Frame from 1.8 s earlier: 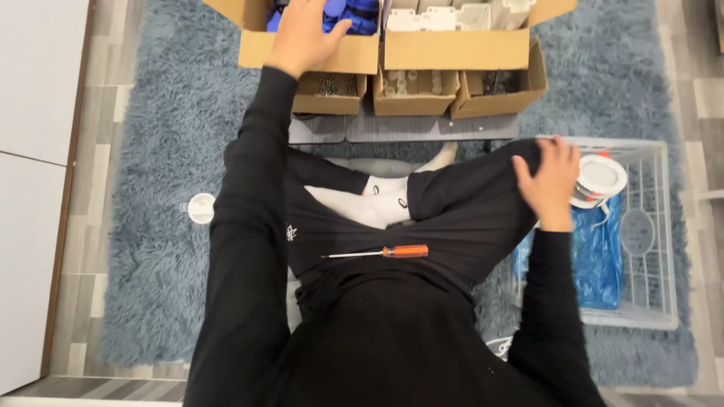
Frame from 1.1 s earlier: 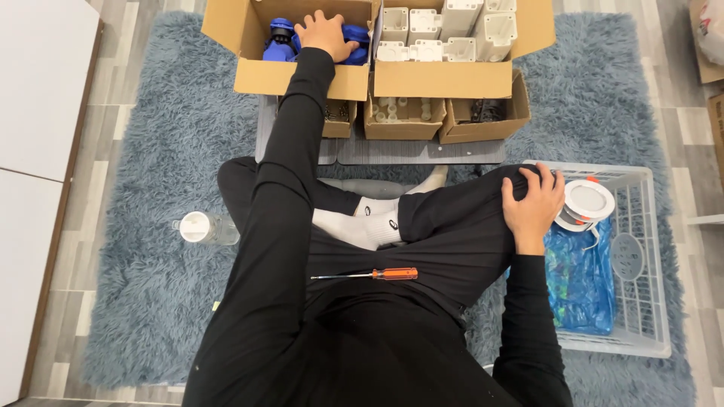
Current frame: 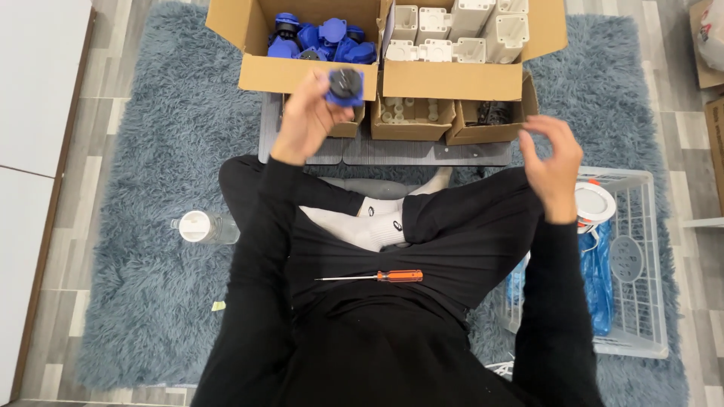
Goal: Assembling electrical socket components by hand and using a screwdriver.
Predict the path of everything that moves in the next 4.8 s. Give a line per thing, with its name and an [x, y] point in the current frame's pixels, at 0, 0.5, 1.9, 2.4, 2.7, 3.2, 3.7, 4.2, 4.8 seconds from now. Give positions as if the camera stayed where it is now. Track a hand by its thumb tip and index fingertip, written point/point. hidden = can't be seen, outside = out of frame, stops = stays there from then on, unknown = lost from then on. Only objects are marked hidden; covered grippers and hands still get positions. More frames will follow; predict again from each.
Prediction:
blue socket with black terminal core: [345, 87] [385, 161] [393, 162] [393, 158] stops
black square rubber gasket: hidden hidden [478, 118] [475, 124] [426, 157] [411, 167] [410, 175] stops
left hand: [325, 83]/[333, 82] [396, 183]/[391, 140] [403, 181]/[396, 146] [403, 176]/[395, 141] [407, 173]/[403, 147] [400, 174]/[408, 168] [400, 177]/[405, 172] [398, 180]/[401, 178] [398, 179]/[401, 180]
right hand: [522, 137]/[526, 128] [465, 121]/[467, 129] [485, 125]/[480, 112] [490, 127]/[491, 118] [441, 159]/[444, 148] [416, 172]/[416, 162] [416, 177]/[415, 173] [418, 178]/[418, 175] [419, 179]/[419, 177]

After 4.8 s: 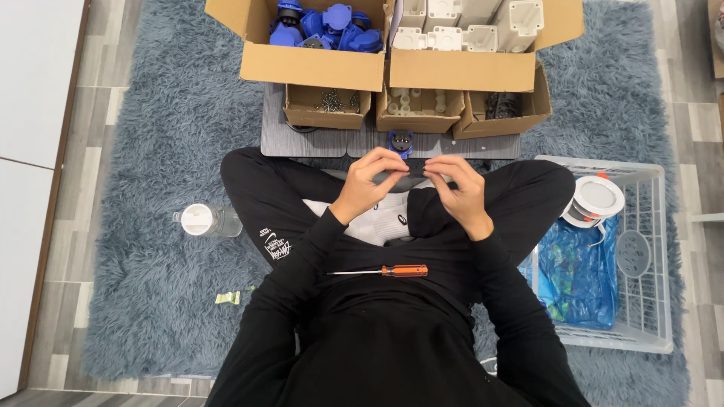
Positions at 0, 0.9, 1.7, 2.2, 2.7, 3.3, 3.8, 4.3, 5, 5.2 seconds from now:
black square rubber gasket: [415, 167] [412, 165] [403, 143] [402, 144] [404, 145] stops
left hand: [404, 169]/[407, 170] [398, 170]/[401, 170] [394, 144]/[396, 143] [392, 146]/[396, 146] [394, 147]/[396, 147] [395, 152]/[395, 155] [396, 155]/[395, 158] [405, 166]/[393, 155] [409, 169]/[391, 137] [410, 169]/[390, 137]
right hand: [426, 169]/[426, 167] [421, 170]/[421, 168] [413, 144]/[412, 144] [413, 143]/[410, 142] [413, 145]/[412, 145] [413, 150]/[413, 151] [413, 154]/[414, 154] stops

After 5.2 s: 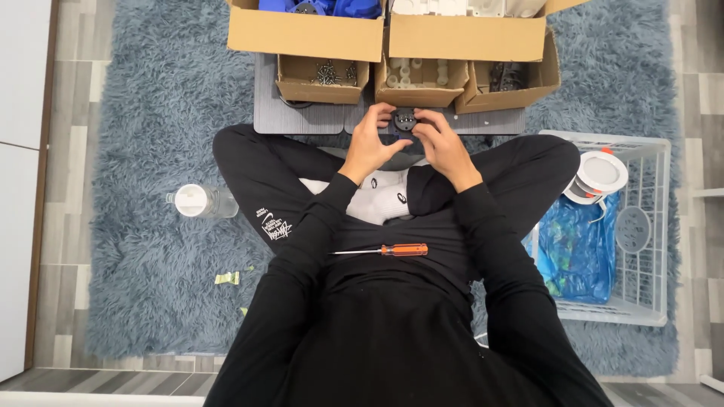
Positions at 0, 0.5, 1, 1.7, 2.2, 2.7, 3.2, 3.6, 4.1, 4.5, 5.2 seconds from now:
blue socket with black terminal core: [404, 121] [405, 126] [410, 140] [408, 151] [406, 146] [401, 148] [395, 146] [381, 142] [372, 149] [371, 151] [402, 180]
black square rubber gasket: [404, 122] [405, 127] [411, 143] [408, 153] [406, 147] [401, 149] [396, 147] [384, 142] [374, 149] [374, 150] hidden
white plastic socket housing: hidden hidden hidden hidden hidden hidden hidden outside outside [487, 24] [426, 176]
left hand: [410, 142]/[390, 107] [408, 145]/[393, 109] [411, 159]/[398, 123] [409, 166]/[402, 132] [411, 168]/[392, 124] [408, 169]/[389, 128] [387, 158]/[385, 126] [386, 169]/[373, 121] [378, 174]/[369, 123] [380, 175]/[369, 127] [405, 200]/[403, 155]
right hand: [416, 129]/[414, 129] [420, 126]/[419, 122] [423, 129]/[421, 124] [421, 140]/[421, 136] [432, 133]/[427, 124] [414, 144]/[414, 127] [412, 141]/[408, 125] [442, 31]/[447, 4] unknown

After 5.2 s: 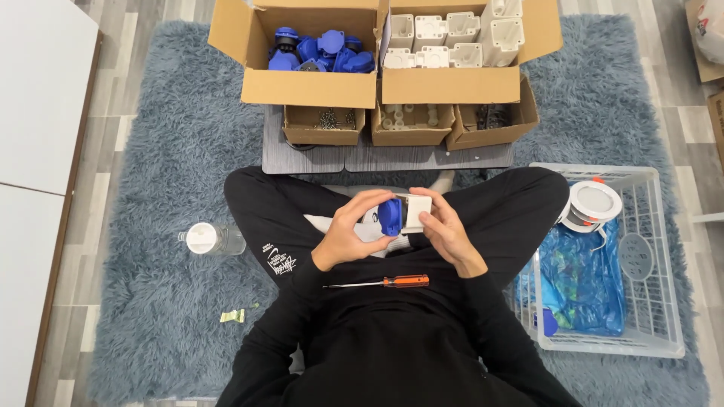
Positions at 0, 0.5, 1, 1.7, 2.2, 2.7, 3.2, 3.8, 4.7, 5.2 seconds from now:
blue socket with black terminal core: [391, 216] [391, 223] [382, 247] [350, 220] [358, 219] [358, 218] [356, 211] [366, 220] [392, 242] [389, 245]
white plastic socket housing: [416, 214] [413, 218] [387, 229] [353, 203] [361, 203] [361, 202] [361, 198] [369, 204] [391, 223] [389, 226]
small white threaded plug: hidden hidden hidden hidden hidden [411, 114] [400, 198] [392, 215] [414, 227] [412, 230]
left hand: [396, 235]/[391, 193] [398, 241]/[393, 201] [389, 265]/[386, 210] [360, 220]/[352, 194] [365, 219]/[359, 197] [365, 216]/[360, 196] [362, 207]/[360, 191] [374, 217]/[368, 195] [409, 252]/[389, 211] [403, 255]/[385, 212]
right hand: [423, 213]/[415, 189] [420, 216]/[415, 201] [393, 218]/[397, 215] [380, 125]/[394, 121] [392, 120]/[398, 126] [403, 129]/[403, 115] [397, 204]/[395, 189] [390, 219]/[389, 209] [407, 228]/[408, 218] [408, 231]/[408, 225]

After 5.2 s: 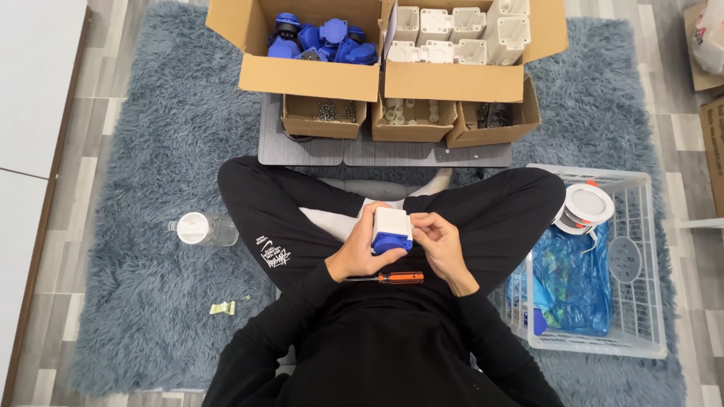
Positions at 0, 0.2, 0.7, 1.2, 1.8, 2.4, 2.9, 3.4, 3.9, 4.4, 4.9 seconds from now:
blue socket with black terminal core: [391, 242] [394, 256] [395, 267] [395, 196] [397, 150] stops
white plastic socket housing: [391, 223] [392, 236] [404, 248] [399, 183] [390, 161] stops
orange-handled screwdriver: [381, 278] [381, 278] [381, 278] [381, 278] [383, 278] [436, 165] [364, 116] [366, 117] [401, 111] [412, 112] [417, 112]
left hand: [404, 252]/[387, 208] [407, 263]/[391, 218] [400, 264]/[415, 234] [405, 208]/[395, 168] [406, 171]/[386, 137] [406, 168]/[384, 135] [405, 167]/[384, 135] [405, 168]/[380, 137] [344, 128]/[325, 105] [334, 116]/[335, 107] [328, 113]/[332, 107]
right hand: [409, 228]/[409, 222] [410, 226]/[410, 231] [423, 213]/[404, 242] [413, 241]/[413, 257] [403, 287]/[398, 273] [482, 163]/[489, 146] [377, 117]/[384, 103] [379, 117]/[385, 102] [440, 110]/[444, 97] [458, 109]/[459, 98] [464, 110]/[466, 100]

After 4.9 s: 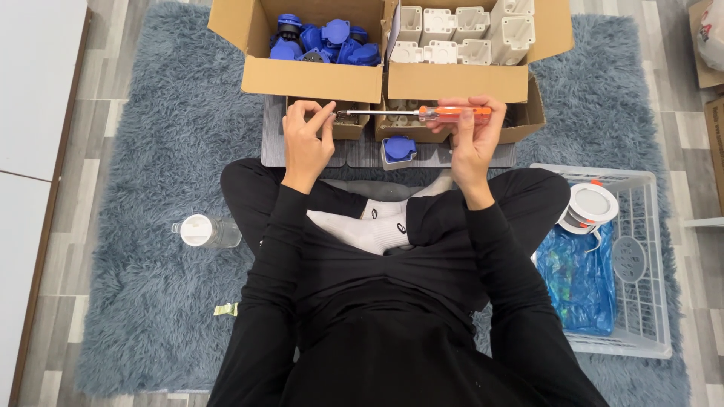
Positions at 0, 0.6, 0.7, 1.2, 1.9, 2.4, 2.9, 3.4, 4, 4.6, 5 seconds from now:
orange-handled screwdriver: [424, 113] [433, 117] [436, 117] [450, 121] [470, 109] [449, 93] [431, 98] [431, 100] [430, 100] stops
small metal screw: [337, 113] [338, 115] [341, 117] [350, 121] [410, 153] [408, 139] [407, 146] stops
left hand: [333, 113]/[337, 107] [337, 112]/[337, 103] [338, 114]/[338, 103] [348, 122]/[351, 114] [401, 163]/[398, 139] [414, 172]/[402, 147] [410, 171]/[405, 152] stops
right hand: [471, 111]/[473, 101] [486, 114]/[485, 104] [490, 115]/[489, 105] [505, 118]/[507, 105] [493, 97]/[533, 51] [461, 79]/[470, 75] [442, 87]/[441, 59] [416, 79]/[436, 35] [418, 85]/[432, 44] [430, 94]/[429, 42] [414, 83]/[433, 39]

